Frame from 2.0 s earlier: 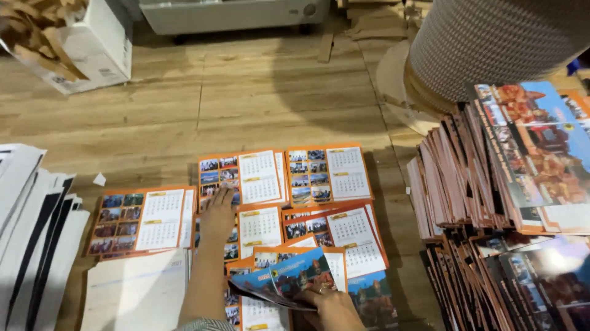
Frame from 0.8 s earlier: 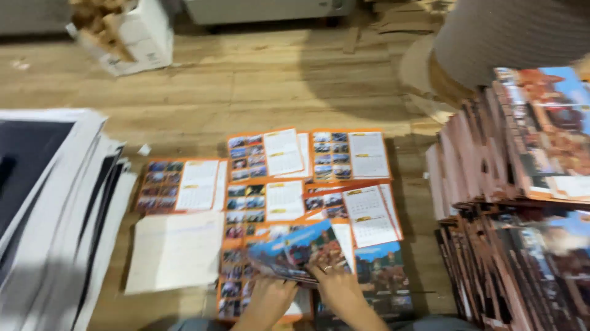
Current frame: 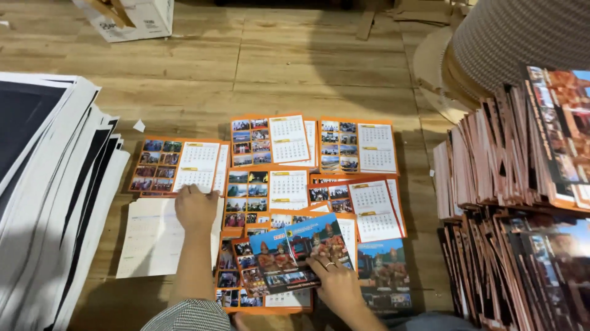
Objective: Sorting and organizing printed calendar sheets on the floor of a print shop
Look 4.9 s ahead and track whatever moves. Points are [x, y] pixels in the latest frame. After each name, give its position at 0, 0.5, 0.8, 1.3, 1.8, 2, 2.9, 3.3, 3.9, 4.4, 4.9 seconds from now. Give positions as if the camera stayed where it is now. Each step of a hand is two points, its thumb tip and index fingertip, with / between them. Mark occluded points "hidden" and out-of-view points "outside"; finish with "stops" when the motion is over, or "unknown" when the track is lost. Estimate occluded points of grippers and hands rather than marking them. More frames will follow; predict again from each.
calendar set with blue cover: [300, 252] [300, 253] [315, 229] [282, 265] [274, 293] [276, 285] [395, 234] [286, 286] [289, 282] [317, 276] [304, 274]
orange calendar sheet: [175, 166] [177, 167] [184, 157] [260, 292] hidden hidden hidden hidden hidden hidden hidden
white year-overview sheet: [157, 237] [157, 237] [157, 237] [157, 237] [157, 237] [157, 237] [274, 265] hidden hidden hidden hidden
left hand: [216, 192]/[193, 188] [203, 184]/[202, 183] [211, 186]/[206, 190] [268, 304]/[273, 299] [251, 309]/[253, 303] [210, 287]/[206, 288] [279, 302]/[277, 295] [225, 274]/[229, 275] [253, 284]/[234, 273] [263, 297]/[259, 291] [262, 294]/[256, 273]
right hand: [330, 282]/[309, 259] [327, 282]/[310, 261] [331, 263]/[332, 248] [309, 290]/[299, 278] outside/[289, 310] [299, 319]/[285, 297] [383, 278]/[381, 298] [316, 330]/[293, 304] [326, 284]/[340, 259] [361, 284]/[369, 262] [342, 294]/[352, 273]

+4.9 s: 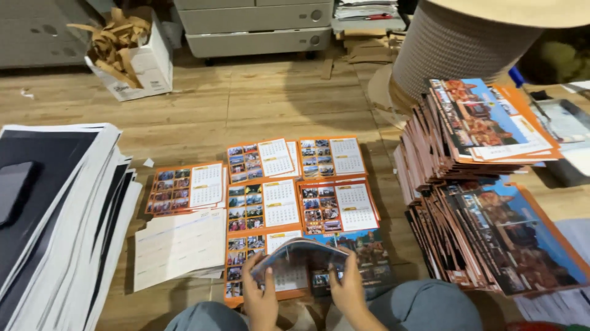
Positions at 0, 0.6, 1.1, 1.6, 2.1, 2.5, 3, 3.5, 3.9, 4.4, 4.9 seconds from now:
calendar set with blue cover: [300, 255] [289, 263] [500, 207] [507, 232] [488, 229] stops
calendar set with blue cover: [355, 261] [355, 261] [355, 261] [355, 261] [355, 261] [336, 264] [328, 248] [338, 195] [349, 182] [354, 173] [404, 143]
red-edged calendar sheet: [337, 206] [337, 206] [337, 206] [337, 206] [337, 206] [337, 206] [337, 206] [337, 198] [337, 191] [337, 184] hidden
left hand: [266, 266]/[260, 253] [271, 271]/[241, 271] [272, 268]/[258, 255] [278, 274]/[271, 263] [301, 298]/[292, 271] [297, 294]/[288, 272] [293, 290]/[288, 274] [299, 275]/[291, 263] [316, 233]/[316, 223] [308, 172]/[312, 165] [312, 180]/[315, 173]
right hand: [332, 266]/[338, 249] [338, 267]/[341, 254] [512, 264]/[531, 262] [524, 283]/[535, 284] [345, 293]/[343, 262] [348, 288]/[350, 284] [356, 274]/[359, 263] [355, 227]/[343, 218] [350, 218]/[347, 215] [352, 216]/[348, 204] [395, 186]/[408, 178]

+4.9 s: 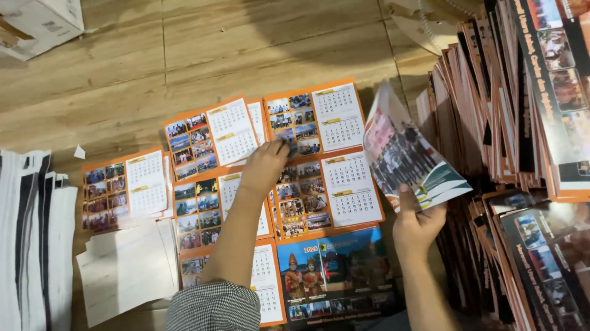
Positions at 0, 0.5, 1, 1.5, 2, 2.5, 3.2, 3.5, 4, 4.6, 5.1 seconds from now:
calendar set with blue cover: [410, 156] [425, 148] [417, 147] [347, 163] [323, 185] [317, 181] [241, 271] [255, 277] [323, 218] [350, 220] [350, 220]
orange calendar sheet: [313, 120] [308, 116] [310, 123] [306, 158] hidden hidden hidden hidden hidden hidden hidden
left hand: [284, 159]/[286, 149] [284, 152]/[288, 151] [279, 161]/[281, 156] [296, 194]/[298, 199] [263, 171]/[261, 170] [224, 179]/[215, 156] [211, 330]/[218, 303] [203, 321]/[198, 325] [212, 240]/[198, 218] [274, 230]/[228, 206] [268, 228]/[258, 233]
right hand: [399, 186]/[422, 173] [409, 186]/[430, 177] [403, 182]/[420, 174] [372, 215]/[360, 172] [337, 216]/[331, 205] [332, 211]/[332, 203] [270, 289]/[253, 286] [249, 327]/[259, 290] [348, 265]/[353, 276] [364, 234]/[373, 218] [368, 234]/[376, 216]

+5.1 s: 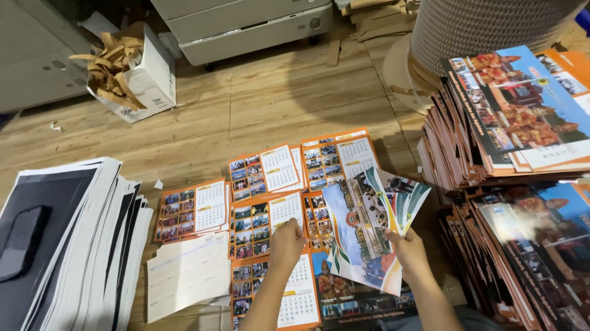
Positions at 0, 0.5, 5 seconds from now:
calendar set with blue cover: [371, 225] [375, 221] [325, 275]
orange calendar sheet: [267, 225] [251, 226] hidden
left hand: [304, 237]/[298, 238] [248, 249]/[254, 241] unknown
right hand: [385, 230]/[391, 222] [389, 229]/[393, 218] [332, 292]/[338, 271]

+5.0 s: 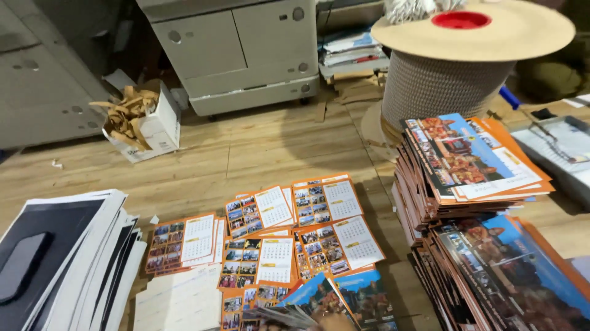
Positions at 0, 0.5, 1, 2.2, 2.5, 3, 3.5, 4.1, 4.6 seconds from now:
calendar set with blue cover: [309, 305] [292, 313] [291, 327] [302, 308] [297, 319] [286, 317] [292, 316] [287, 301] [296, 313]
right hand: [315, 323]/[321, 302] outside/[297, 324] outside [336, 307]/[341, 301] [336, 310]/[333, 308] [326, 320]/[339, 282] [331, 321]/[324, 308] outside/[310, 296] outside/[298, 310]

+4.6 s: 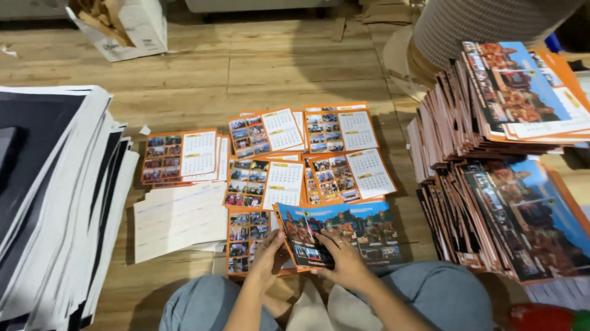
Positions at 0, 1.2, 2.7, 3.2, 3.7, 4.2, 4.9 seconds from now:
calendar set with blue cover: [315, 234] [313, 234] [344, 207] [324, 225] [313, 235] [317, 235] [339, 211]
orange calendar sheet: [181, 156] [181, 156] [181, 156] [181, 156] [181, 156] [180, 153] [277, 228]
left hand: [283, 234]/[285, 228] [302, 241]/[298, 231] [272, 249]/[264, 253] [276, 239]/[275, 234] [242, 194]/[243, 191] [223, 181]/[215, 170] [311, 253]/[315, 250]
right hand: [311, 271]/[316, 233] [308, 262]/[312, 239] [355, 226]/[350, 220] [336, 240]/[336, 234] [319, 269]/[316, 235] [324, 269]/[322, 235] [343, 233]/[347, 222]

